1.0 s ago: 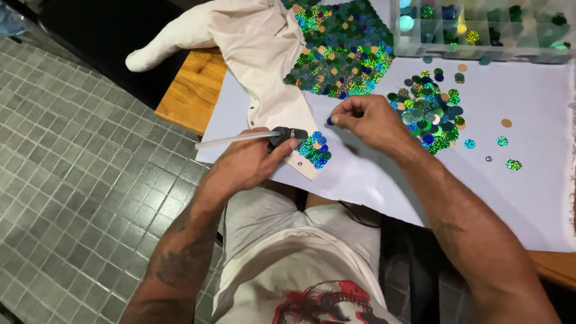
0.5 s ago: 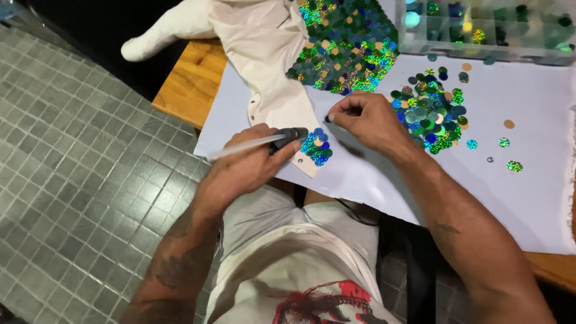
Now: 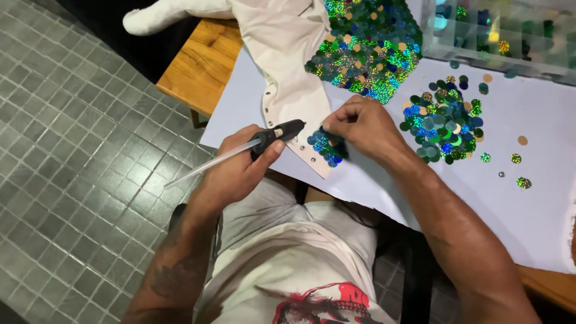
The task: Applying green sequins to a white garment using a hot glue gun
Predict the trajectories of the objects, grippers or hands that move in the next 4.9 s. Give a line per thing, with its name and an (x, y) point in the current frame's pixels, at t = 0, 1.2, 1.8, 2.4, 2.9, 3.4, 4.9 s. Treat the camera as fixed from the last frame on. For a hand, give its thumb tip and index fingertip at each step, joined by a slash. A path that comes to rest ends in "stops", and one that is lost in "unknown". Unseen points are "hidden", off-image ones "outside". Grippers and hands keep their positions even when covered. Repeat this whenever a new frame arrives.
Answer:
black hot glue gun: (277, 135) (285, 137) (295, 135) (307, 127) (308, 129) (289, 126) (292, 124)
green sequin: hidden hidden (445, 109) (379, 113) (351, 119) (330, 123) (330, 123)
left hand: (280, 144)/(268, 152) (285, 149)/(267, 159) (299, 145)/(282, 151) (319, 131)/(292, 140) (320, 137)/(294, 140) (294, 134)/(284, 139) (292, 133)/(281, 141)
right hand: (328, 129)/(328, 128) (453, 113)/(448, 111) (446, 106)/(442, 109) (380, 117)/(379, 108) (351, 122)/(351, 117) (335, 127)/(334, 126) (401, 108)/(406, 100)

